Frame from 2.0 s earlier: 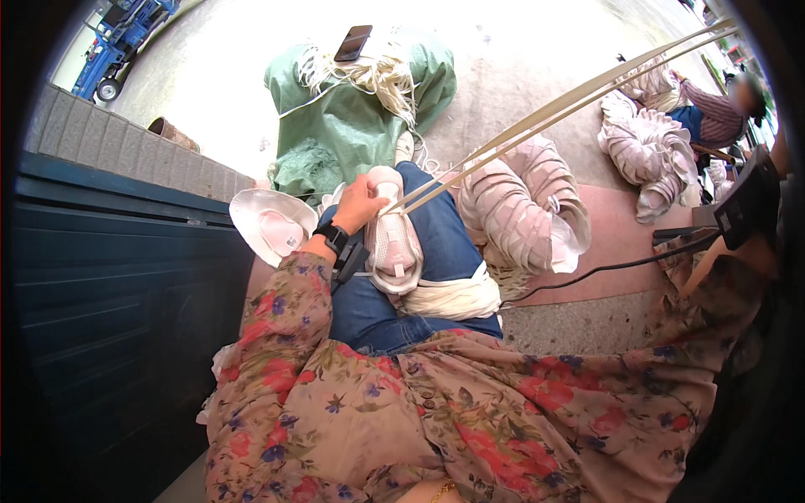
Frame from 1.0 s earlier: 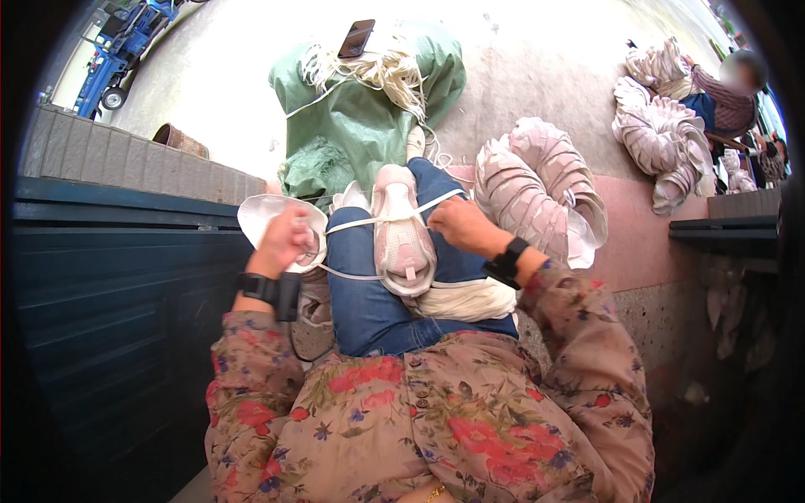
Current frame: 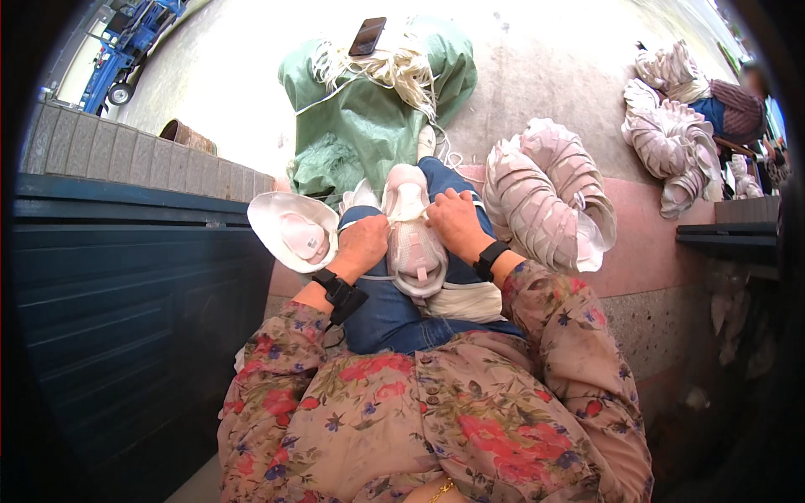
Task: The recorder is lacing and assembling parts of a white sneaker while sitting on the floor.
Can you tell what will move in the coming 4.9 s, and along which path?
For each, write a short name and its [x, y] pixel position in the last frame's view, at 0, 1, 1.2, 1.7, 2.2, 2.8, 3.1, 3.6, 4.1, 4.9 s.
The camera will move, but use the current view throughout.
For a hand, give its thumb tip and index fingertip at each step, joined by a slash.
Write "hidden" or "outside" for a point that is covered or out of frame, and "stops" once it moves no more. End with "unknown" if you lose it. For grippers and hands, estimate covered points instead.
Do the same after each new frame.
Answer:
white shoelace: [407, 220] [414, 216] [417, 214] [424, 207] [434, 207] [421, 210] [417, 210] [413, 214] [466, 207] [431, 220]
left hand: [386, 227]/[380, 229] [397, 239]/[397, 237] [399, 236]/[401, 232] [414, 210]/[411, 203] [427, 203]/[424, 198] [390, 214]/[396, 200] [385, 210]/[383, 197] [387, 207]/[387, 196] [445, 231]/[450, 218] [246, 50]/[265, 54]
right hand: [431, 223]/[436, 219] [437, 230]/[443, 224] [439, 228]/[440, 224] [434, 231]/[435, 229] [588, 110]/[573, 115] [420, 237]/[421, 238] [406, 234]/[412, 230] [426, 207]/[429, 208] unknown

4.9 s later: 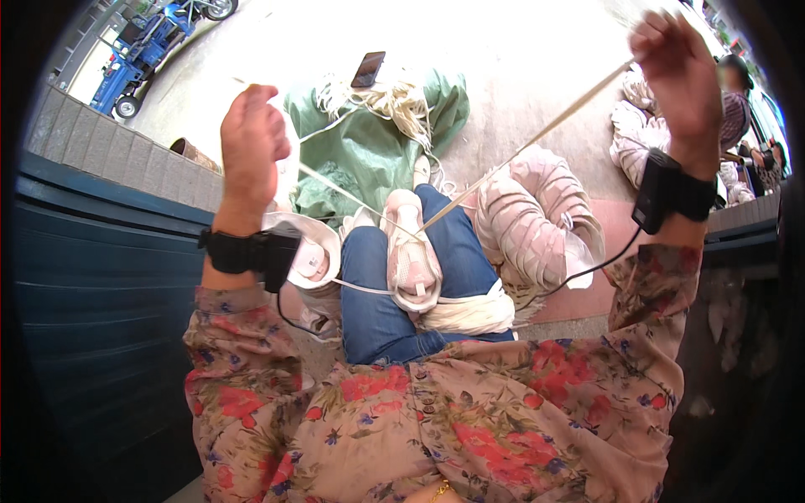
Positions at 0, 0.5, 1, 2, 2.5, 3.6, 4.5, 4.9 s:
white shoelace: [415, 231] [381, 174] [367, 190] [406, 247] [405, 247] [406, 247] [429, 235] [428, 249]
left hand: [263, 87]/[278, 92] outside outside [381, 263]/[382, 261] [381, 260]/[379, 261] [389, 273]/[388, 262] [425, 234]/[422, 231] [391, 236]/[395, 224]
right hand: [682, 26]/[677, 30] outside outside [435, 255]/[438, 257] [433, 259]/[431, 258] [434, 263]/[433, 256] [466, 194]/[460, 190] [702, 140]/[697, 139]

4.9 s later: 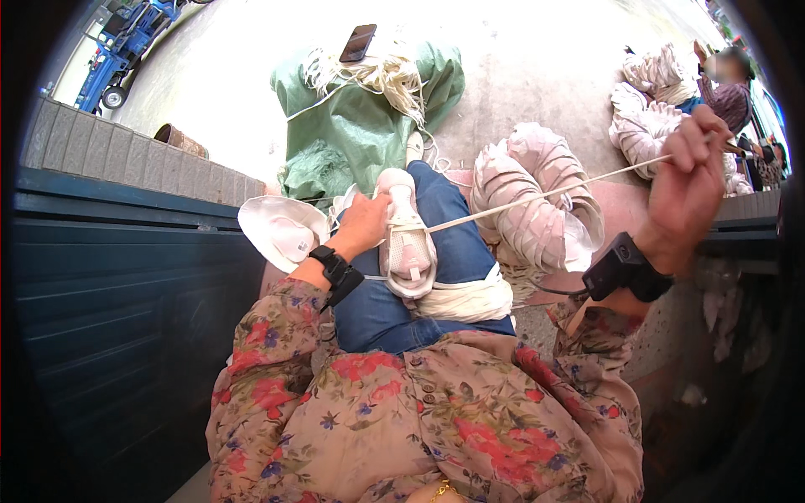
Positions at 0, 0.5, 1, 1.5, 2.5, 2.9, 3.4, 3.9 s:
white shoelace: [425, 229] [405, 228] [405, 226] [424, 228] [406, 233] [399, 234] [408, 233] [410, 230]
left hand: [383, 214]/[388, 201] [375, 225]/[377, 208] [373, 231]/[376, 215] [376, 221]/[379, 209] [287, 167]/[293, 186] [236, 200]/[243, 203] [397, 245]/[390, 247] [400, 240]/[401, 243]
right hand: [723, 130]/[719, 129] [400, 243]/[391, 242] [389, 246]/[389, 242] [649, 172]/[652, 191] [531, 197]/[523, 190] [429, 253]/[438, 255] [440, 251]/[447, 257] [430, 248]/[432, 225]

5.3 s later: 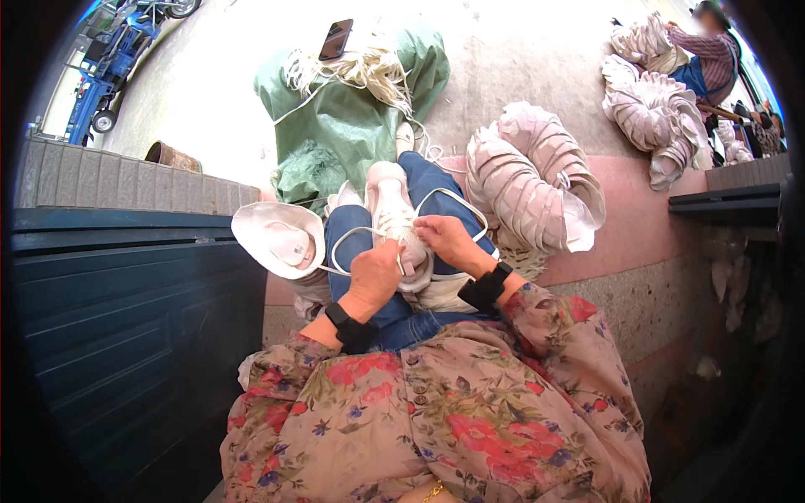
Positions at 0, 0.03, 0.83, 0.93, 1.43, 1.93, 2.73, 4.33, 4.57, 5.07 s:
left hand: [399, 248]/[391, 253] [401, 249]/[393, 254] [397, 240]/[394, 245] [396, 240]/[394, 245] [390, 224]/[392, 206] [212, 290]/[213, 283] [365, 244]/[368, 234] [342, 199]/[345, 204] [212, 182]/[216, 173] [375, 247]/[373, 246]
right hand: [420, 228]/[419, 233] [417, 231]/[416, 237] [404, 230]/[399, 222] [403, 233]/[398, 225] [401, 228]/[395, 216] [570, 205]/[570, 208] [448, 234]/[438, 216] [487, 207]/[483, 189] [566, 177]/[569, 160] [561, 182]/[563, 170]

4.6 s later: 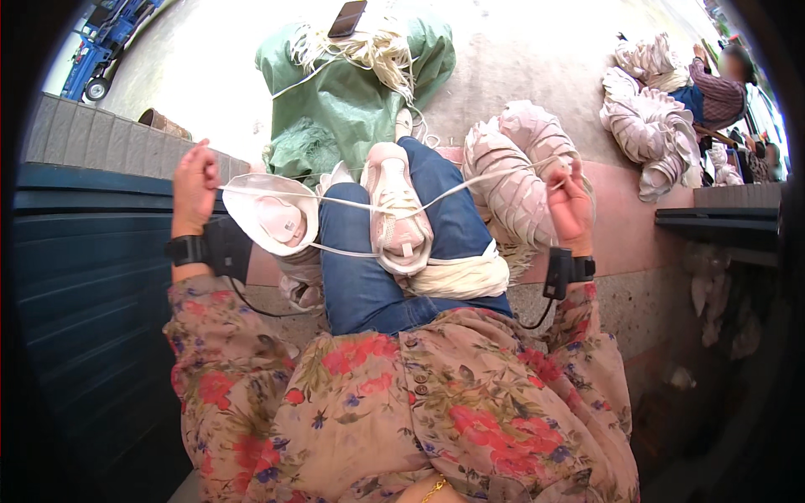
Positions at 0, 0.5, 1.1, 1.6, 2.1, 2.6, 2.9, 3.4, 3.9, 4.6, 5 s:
left hand: [210, 146]/[215, 138] [373, 227]/[371, 227] [382, 221]/[380, 223] [388, 234]/[376, 226] [378, 229]/[376, 221] [380, 229]/[378, 221] [381, 230]/[379, 223] [375, 213]/[378, 208] [374, 213]/[370, 214] [374, 216]/[371, 217] [365, 213]/[367, 206]
right hand: [567, 175]/[571, 159] [559, 180]/[562, 170] [522, 185]/[513, 178] [435, 214]/[438, 219] [425, 214]/[426, 216] [425, 217]/[429, 212] [435, 216]/[439, 211] [428, 215]/[424, 209] [495, 142]/[485, 151] [393, 219]/[395, 219] [509, 179]/[506, 184]

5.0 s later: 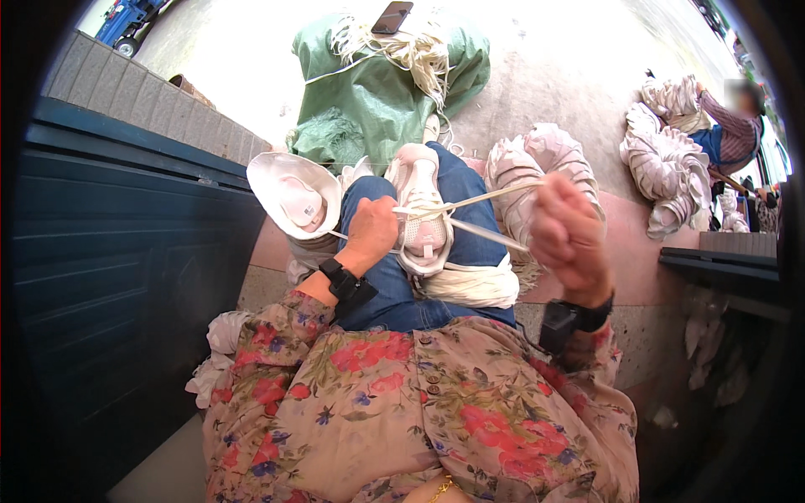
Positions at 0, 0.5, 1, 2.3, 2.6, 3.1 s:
white shoelace: [434, 210] [474, 205] [436, 208] [419, 212] stops
left hand: [388, 212]/[391, 206] [454, 211]/[456, 206] [325, 125]/[331, 121] [389, 228]/[385, 231] [403, 236]/[401, 236] [402, 239]/[400, 235]
right hand: [546, 197]/[542, 201] [598, 159]/[581, 155] [587, 149]/[583, 153] [448, 225]/[453, 225] [449, 228]/[452, 229] [445, 235]/[452, 235]

